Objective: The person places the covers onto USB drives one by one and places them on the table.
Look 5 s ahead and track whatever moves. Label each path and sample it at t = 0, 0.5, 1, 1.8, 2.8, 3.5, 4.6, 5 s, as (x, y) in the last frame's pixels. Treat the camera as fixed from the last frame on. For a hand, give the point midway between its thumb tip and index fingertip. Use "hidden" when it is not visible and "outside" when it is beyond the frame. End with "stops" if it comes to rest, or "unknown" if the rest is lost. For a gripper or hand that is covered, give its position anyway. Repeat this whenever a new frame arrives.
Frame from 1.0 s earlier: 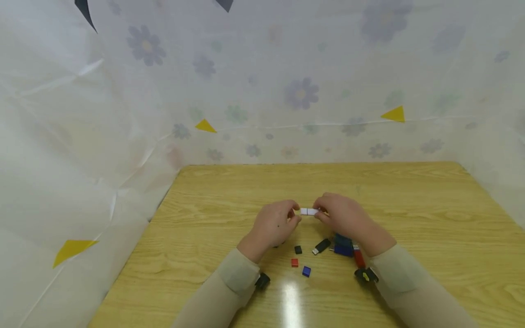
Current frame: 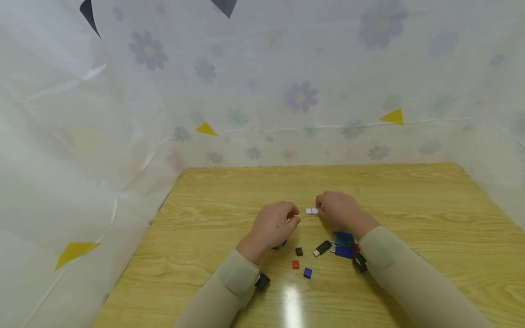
black USB drive: (324, 248) (324, 248) (324, 248) (324, 248) (323, 248) (317, 240) (313, 224) (313, 223)
black USB cap: (299, 251) (299, 251) (299, 251) (300, 251) (300, 225) stops
left hand: (301, 217) (299, 220) (303, 234) (302, 253) (303, 229) (304, 228) stops
right hand: (322, 211) (326, 211) (329, 219) (327, 223) (328, 246) (325, 240) (319, 229) (317, 226)

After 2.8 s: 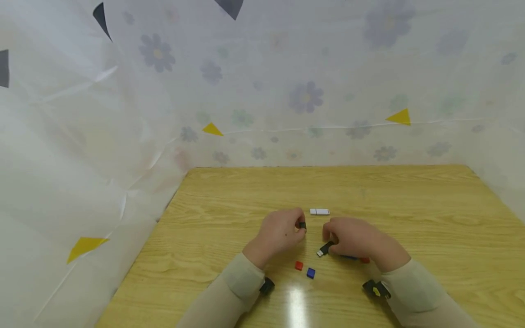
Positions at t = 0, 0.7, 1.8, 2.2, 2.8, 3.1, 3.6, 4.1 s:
black USB drive: (326, 248) (320, 240) (317, 224) (316, 223) (316, 224) (319, 224) (320, 218) (320, 217)
black USB cap: (303, 225) (302, 224) (304, 224) (305, 223) (305, 224) (310, 224) (314, 218) (313, 217)
right hand: (331, 246) (328, 240) (322, 229) (320, 226) (320, 227) (325, 227) (328, 219) (328, 218)

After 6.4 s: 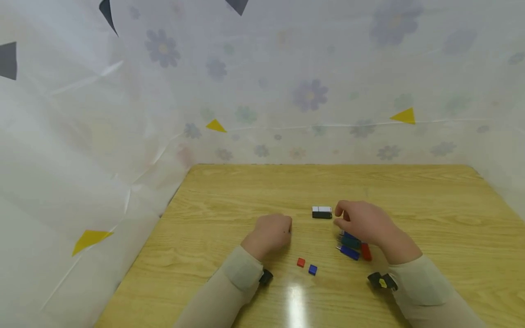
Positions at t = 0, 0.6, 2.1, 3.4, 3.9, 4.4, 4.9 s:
bright blue USB drive: (350, 236) (350, 236) (347, 231) (320, 224) (318, 223) (316, 223) (315, 220)
bright blue USB cap: hidden (294, 220) (295, 217) (305, 224) (307, 222) stops
left hand: (288, 234) (298, 220) (301, 220) (309, 225) stops
right hand: (337, 221) (340, 221) (354, 234) (324, 229) (321, 228) (319, 226) (318, 223)

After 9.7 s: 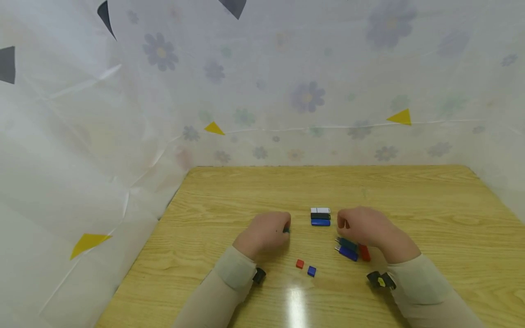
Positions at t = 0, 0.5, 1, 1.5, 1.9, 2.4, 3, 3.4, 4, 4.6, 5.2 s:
teal USB drive: (348, 244) (344, 242) (343, 239) (336, 228) (321, 224) (315, 228) (314, 228) (314, 226) (313, 223) (319, 230) (322, 230)
teal USB cap: (286, 231) (289, 226) (289, 226) (291, 224) (294, 223) (300, 227) (303, 226) (303, 224) (303, 223) (312, 230) (315, 230)
left hand: (288, 234) (291, 230) (292, 229) (296, 227) (300, 227) (306, 230) stops
right hand: (343, 231) (350, 242) (352, 241) (344, 232) (327, 229) (320, 232) (318, 233) (318, 231) (318, 228) (328, 232) (331, 232)

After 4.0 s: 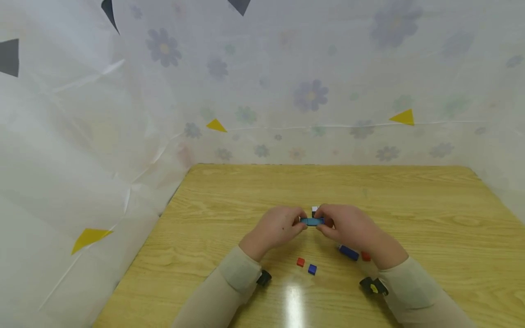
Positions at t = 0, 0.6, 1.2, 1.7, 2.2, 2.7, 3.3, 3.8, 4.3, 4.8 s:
teal USB drive: (315, 221) (320, 228) stops
teal USB cap: (304, 221) (313, 228) stops
red USB drive: (366, 256) (366, 256) (366, 256) (366, 256) (366, 256) (366, 256) (366, 256) (366, 253) (355, 229) (336, 219)
red USB cap: (300, 261) (300, 261) (300, 261) (300, 261) (300, 261) (302, 260) (302, 242) (299, 236) (298, 230) (299, 223)
left hand: (310, 225) (307, 225) (307, 226) (308, 229) (304, 248) (301, 262) (302, 245) (301, 242) (301, 234) (305, 229)
right hand: (319, 227) (329, 231) (332, 230) (331, 225) (336, 221) (338, 221) (363, 237) (368, 252) (357, 235) (338, 224)

